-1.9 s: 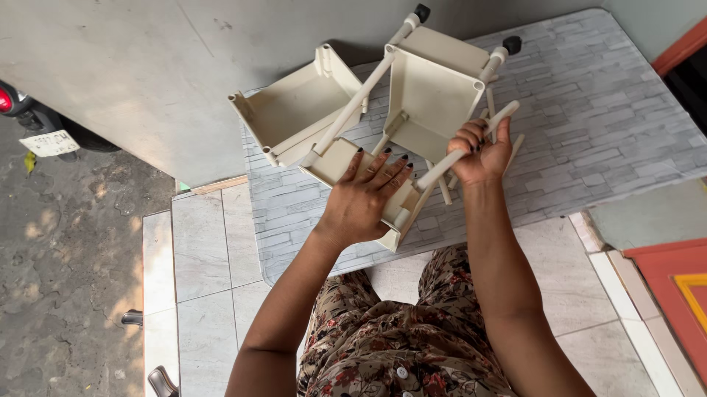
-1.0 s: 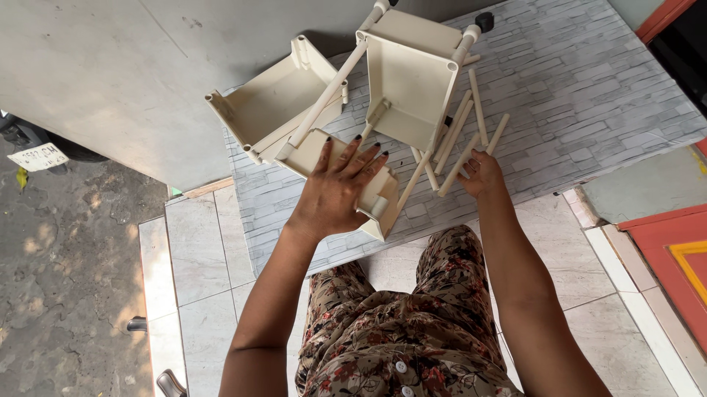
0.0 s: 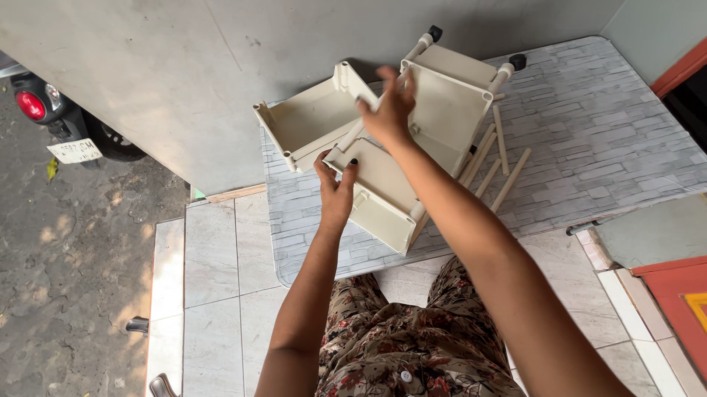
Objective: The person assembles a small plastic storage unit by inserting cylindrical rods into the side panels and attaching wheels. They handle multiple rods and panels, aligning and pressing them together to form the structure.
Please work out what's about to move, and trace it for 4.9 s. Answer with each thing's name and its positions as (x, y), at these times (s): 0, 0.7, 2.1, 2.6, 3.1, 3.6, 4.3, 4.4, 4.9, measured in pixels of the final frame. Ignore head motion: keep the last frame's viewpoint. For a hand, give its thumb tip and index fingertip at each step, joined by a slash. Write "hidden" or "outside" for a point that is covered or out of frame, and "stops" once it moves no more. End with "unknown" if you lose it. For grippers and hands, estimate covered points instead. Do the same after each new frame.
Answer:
cream plastic rod: (359, 128) (377, 113) (379, 115) (374, 112) (379, 110) stops
right hand: (363, 98)/(386, 71) (377, 101)/(376, 97) (397, 73)/(388, 98) (369, 81)/(370, 97) (381, 82)/(382, 102) (382, 88)/(388, 102) (395, 88)/(387, 87) stops

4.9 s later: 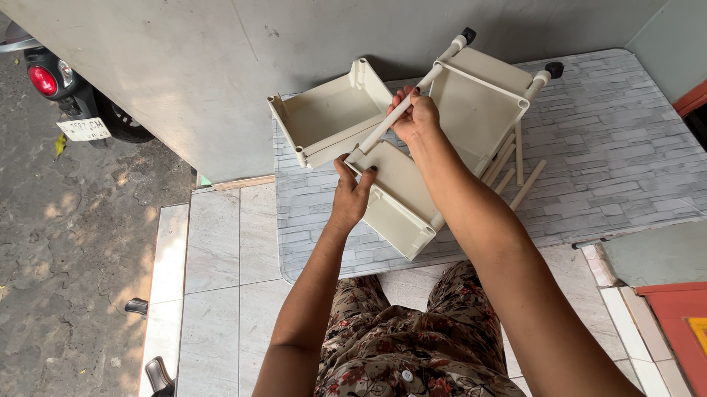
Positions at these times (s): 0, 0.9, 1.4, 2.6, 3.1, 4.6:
cream plastic tray without wheels: (395, 198) (395, 198) (399, 200) (408, 188) (412, 186) (395, 193)
cream plastic rod: (400, 109) (409, 107) (427, 117) (545, 191) (528, 187) (526, 190)
left hand: (372, 169)/(350, 156) (372, 168)/(351, 154) (375, 171)/(354, 155) (460, 201)/(451, 184) (454, 200)/(450, 183) (423, 221)/(426, 199)
right hand: (418, 91)/(407, 90) (423, 73)/(416, 103) (439, 91)/(432, 99) (514, 188)/(516, 181) (503, 197)/(519, 187) (437, 219)/(439, 211)

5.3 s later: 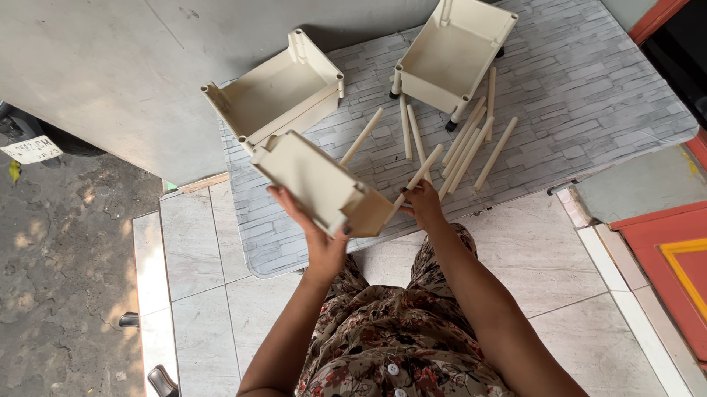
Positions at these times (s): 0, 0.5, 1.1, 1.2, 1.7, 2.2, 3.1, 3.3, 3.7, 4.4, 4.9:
cream plastic tray without wheels: (323, 185) (335, 176) (310, 146) (307, 148) (283, 146) (287, 151) (285, 154) (282, 157) (277, 156) (283, 170) (292, 180)
cream plastic rod: (415, 180) (452, 166) (452, 158) (450, 158) (423, 154) (435, 171) (423, 172) (423, 170) (419, 178) (435, 175) (433, 159)
cream plastic rod: (361, 137) (411, 108) (400, 117) (400, 122) (360, 110) (375, 124) (363, 122) (366, 128) (364, 130) (368, 159) (371, 171)
left hand: (351, 226)/(277, 190) (321, 208)/(312, 199) (362, 181)/(360, 179) (352, 176)/(352, 177) (348, 180)/(346, 179) (346, 183)/(348, 186) (355, 193)/(351, 194) (344, 187)/(345, 191) (337, 184)/(339, 191) (331, 201)/(331, 210) (336, 216)/(335, 221)
right hand: (404, 191)/(408, 182) (434, 171)/(442, 165) (456, 150)/(446, 178) (457, 152)/(448, 180) (422, 157)/(415, 166) (445, 152)/(435, 185) (425, 164)/(415, 180) (428, 158)/(421, 184) (433, 158)/(427, 190) (430, 179)/(442, 163) (437, 160)/(450, 146)

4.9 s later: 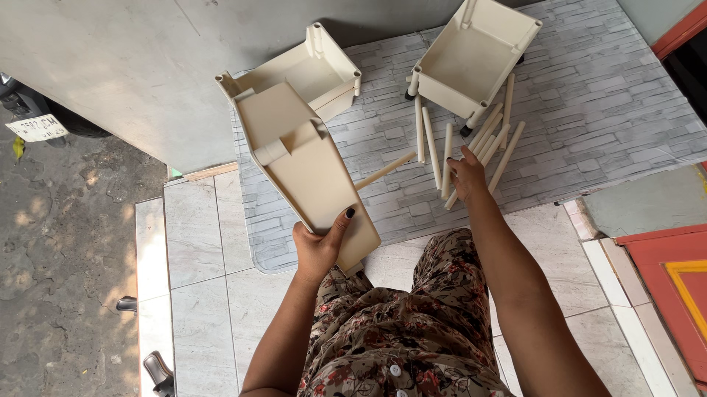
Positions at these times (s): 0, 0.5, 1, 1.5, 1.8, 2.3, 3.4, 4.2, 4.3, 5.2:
cream plastic tray without wheels: (307, 174) (313, 174) (332, 179) (370, 216) (408, 222) (370, 166) (364, 136) stops
cream plastic rod: (386, 170) (396, 171) (474, 169) (502, 150) (487, 152) (457, 148) (432, 163) stops
left hand: (349, 213)/(347, 219) (354, 220)/(352, 220) (257, 237)/(280, 206) (268, 219)/(307, 201) (340, 211)/(355, 187) (357, 137)/(354, 114) (356, 142)/(367, 148) stops
right hand: (449, 162)/(463, 149) (435, 161)/(428, 162) (480, 151)/(465, 163) (537, 134)/(507, 153) (517, 130)/(487, 160) (481, 117)/(463, 145) (416, 175)/(442, 163) (412, 176)/(435, 162) (411, 173)/(437, 158) (419, 171)/(434, 161)

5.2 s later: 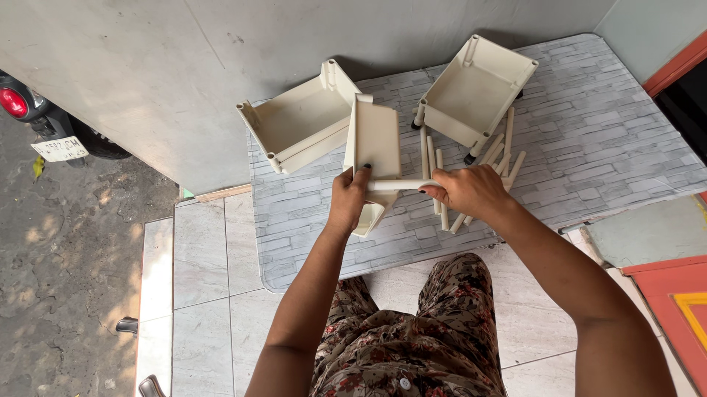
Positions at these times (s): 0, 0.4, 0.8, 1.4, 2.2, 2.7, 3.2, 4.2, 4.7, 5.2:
cream plastic tray without wheels: (373, 160) (365, 159) (377, 160) (377, 166) (371, 188) (345, 182) (312, 109) (300, 97) (303, 104) (304, 96)
cream plastic rod: (436, 185) (455, 159) (455, 182) (376, 219) stops
left hand: (367, 166)/(375, 173) (355, 165)/(364, 171) (363, 170)/(372, 180) (354, 181)/(362, 171) (287, 170)/(292, 160) (273, 191)/(288, 190) (248, 134)/(248, 125) (254, 122)/(250, 116) (267, 142)/(255, 136) (351, 198)/(336, 179)
right hand: (425, 192)/(440, 184) (458, 167)/(463, 171) (457, 194)/(461, 170) (444, 191)/(451, 175) (472, 150)/(423, 151) (446, 154)/(420, 150) (401, 101)/(391, 98) (369, 101)/(369, 100) (371, 119)/(377, 109) (403, 206)/(400, 187)

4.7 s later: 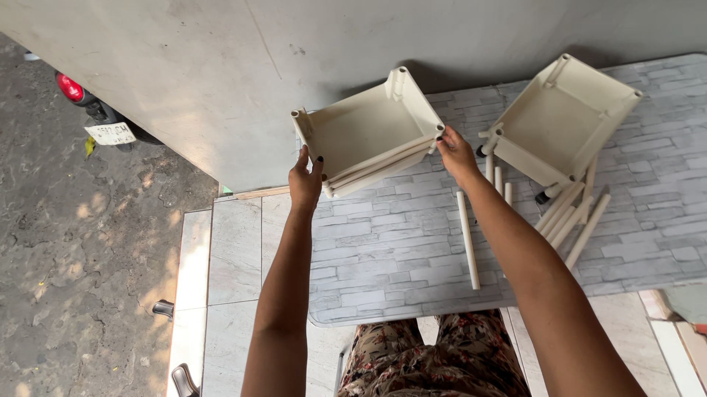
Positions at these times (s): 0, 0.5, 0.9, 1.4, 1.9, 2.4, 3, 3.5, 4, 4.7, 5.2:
cream plastic tray with black wheels: (563, 119) (563, 119) (563, 119) (563, 119) (558, 121) (561, 116) (511, 189) (455, 230) (442, 229) (448, 233) (442, 226)
cream plastic rod: (468, 239) (468, 239) (492, 237) (514, 233) stops
left hand: (320, 162)/(306, 150) (407, 232)/(392, 209) (445, 267)/(430, 236) (457, 266)/(442, 228) (463, 265)/(446, 223) (463, 260)/(447, 218) (423, 246)/(401, 218) (388, 282)/(381, 270) (361, 273)/(362, 265) (437, 287)/(440, 278) (427, 277)/(438, 276)
right hand: (439, 141)/(446, 126) (463, 246)/(463, 224) (475, 259)/(474, 241) (508, 243)/(512, 227) (558, 184)/(563, 190) (555, 168)/(567, 155) (499, 259)/(539, 240) (438, 305)/(479, 271) (427, 320)/(444, 286) (481, 312)/(471, 282) (476, 297)/(467, 278)

